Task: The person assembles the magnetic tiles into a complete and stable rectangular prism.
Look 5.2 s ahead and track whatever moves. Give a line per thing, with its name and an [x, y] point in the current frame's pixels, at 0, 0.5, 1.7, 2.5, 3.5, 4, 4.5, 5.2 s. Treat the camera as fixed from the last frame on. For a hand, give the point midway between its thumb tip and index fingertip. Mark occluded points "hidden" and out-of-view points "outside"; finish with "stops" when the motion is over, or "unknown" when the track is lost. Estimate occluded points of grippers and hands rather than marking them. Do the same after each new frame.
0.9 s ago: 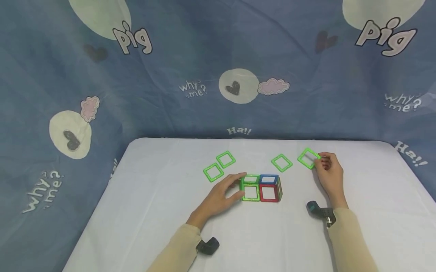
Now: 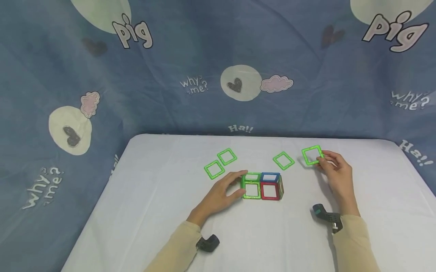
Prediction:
green square magnetic tile: [313, 155] [312, 152] [286, 160] [273, 171] [265, 182] [259, 187] [256, 190] [254, 193]
right hand: [313, 155] [312, 153] [287, 161] [276, 170] [265, 181] [261, 185] [258, 187] [254, 190]

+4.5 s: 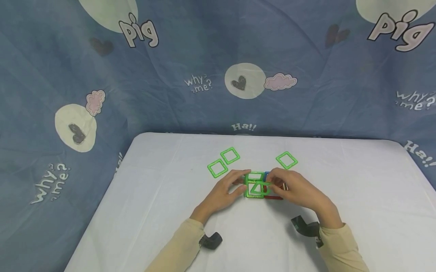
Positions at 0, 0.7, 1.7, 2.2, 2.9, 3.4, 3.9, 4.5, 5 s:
right hand: [261, 186] [257, 189] [255, 191] [254, 191] [254, 191] [253, 191] [253, 191] [252, 192] [253, 186]

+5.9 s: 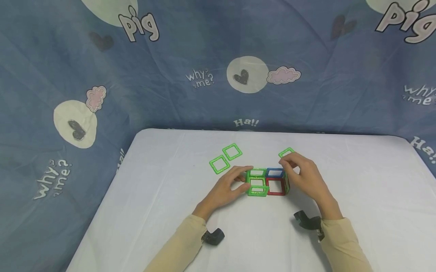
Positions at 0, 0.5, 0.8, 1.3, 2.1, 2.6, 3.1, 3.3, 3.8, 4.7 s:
right hand: [274, 163] [281, 161] [285, 162] [288, 160] [289, 158] [286, 160] [290, 160] stops

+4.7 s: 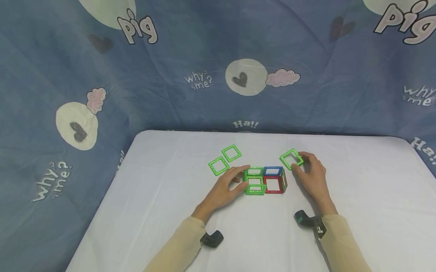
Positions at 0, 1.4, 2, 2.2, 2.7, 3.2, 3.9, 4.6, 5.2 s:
green square magnetic tile: [292, 159] [298, 166] [301, 162] [302, 161] [299, 163] [297, 166] [289, 171] [281, 179] [277, 183]
right hand: [289, 159] [296, 160] [300, 159] [302, 159] [300, 161] [298, 163] [290, 171] [282, 177] [278, 181]

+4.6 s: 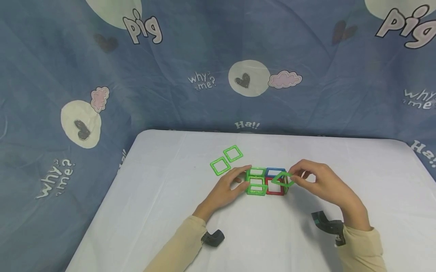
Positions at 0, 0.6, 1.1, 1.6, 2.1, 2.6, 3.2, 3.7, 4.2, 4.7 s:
green square magnetic tile: [283, 179] [279, 184] [278, 186] [277, 187] [277, 189] stops
right hand: [284, 177] [280, 181] [278, 184] [276, 185] [274, 186] [273, 187] [273, 189] [272, 190] [272, 190] [265, 192]

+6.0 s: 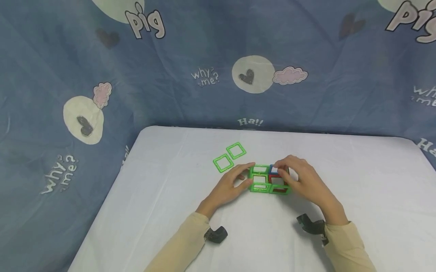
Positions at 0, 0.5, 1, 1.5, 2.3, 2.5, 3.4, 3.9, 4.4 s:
left hand: [247, 172] [247, 172] [247, 172] [248, 172] [247, 171] [248, 171] [247, 171] [235, 163] [219, 159]
right hand: [269, 171] [276, 169] [279, 165] [293, 166] [281, 188] stops

